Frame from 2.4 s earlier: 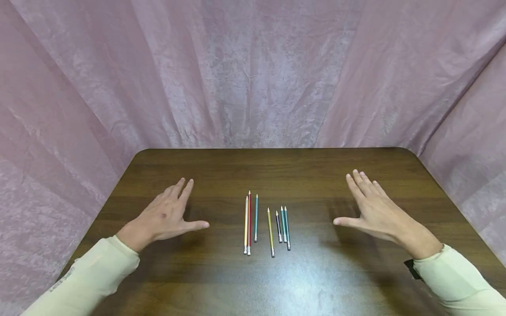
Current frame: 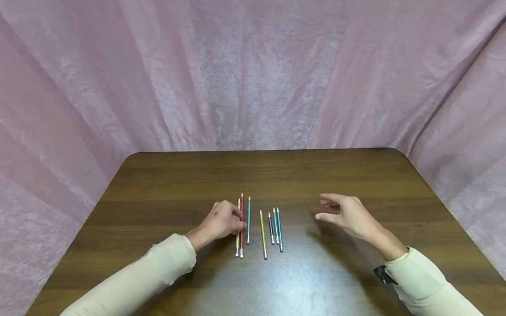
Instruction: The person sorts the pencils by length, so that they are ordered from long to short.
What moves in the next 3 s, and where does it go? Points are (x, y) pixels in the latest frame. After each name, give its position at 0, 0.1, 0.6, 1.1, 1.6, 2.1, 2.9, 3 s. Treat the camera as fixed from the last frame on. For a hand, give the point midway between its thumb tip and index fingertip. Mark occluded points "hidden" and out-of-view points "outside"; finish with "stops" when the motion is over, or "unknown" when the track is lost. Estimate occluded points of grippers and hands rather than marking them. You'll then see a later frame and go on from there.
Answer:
red pencil: (242, 225) (242, 225) (246, 223) (246, 221) (242, 218) (228, 217) (206, 218) (206, 218)
left hand: (242, 223) (243, 224) (243, 223) (244, 224) (241, 219) (226, 217) (205, 220) (203, 220)
right hand: (316, 205) (317, 205) (320, 207) (316, 207) (302, 206) (280, 207) (243, 213) (239, 214)

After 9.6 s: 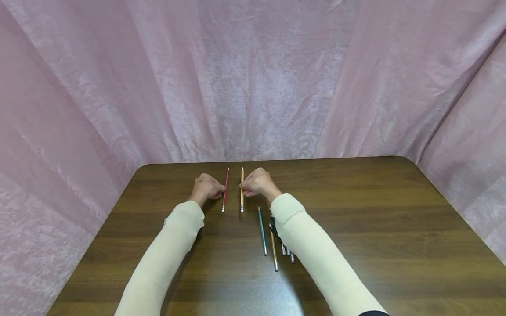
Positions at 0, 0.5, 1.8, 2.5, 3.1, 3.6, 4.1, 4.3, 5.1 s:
right hand: (239, 187) (234, 189) (233, 188) (233, 187) (231, 189) (231, 189) (232, 187) (235, 185) (252, 176)

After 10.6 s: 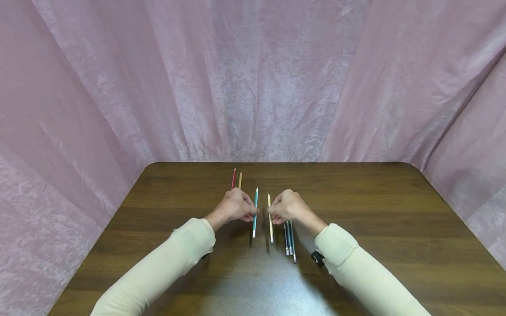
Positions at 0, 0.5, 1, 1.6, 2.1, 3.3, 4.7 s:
long teal pencil: (255, 212) (254, 204) (252, 199) (248, 191) stops
short yellow pencil: (270, 218) (269, 208) (266, 203) (266, 199) (267, 199) (264, 199) (255, 194)
left hand: (254, 212) (251, 203) (250, 199) (247, 192) stops
right hand: (267, 212) (265, 203) (263, 198) (263, 195) (264, 195) (260, 196) (253, 192)

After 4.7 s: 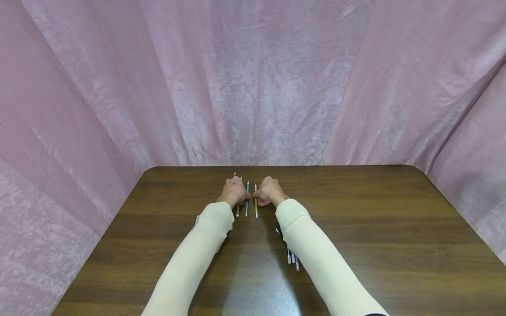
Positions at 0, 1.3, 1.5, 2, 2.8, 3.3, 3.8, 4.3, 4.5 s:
left hand: (245, 195) (245, 193) (244, 191) (246, 194) (252, 200) (264, 213) (286, 230) (296, 238) (296, 239)
right hand: (254, 197) (255, 196) (255, 195) (258, 193) (269, 198) (283, 208) (301, 218) (311, 222) (313, 223)

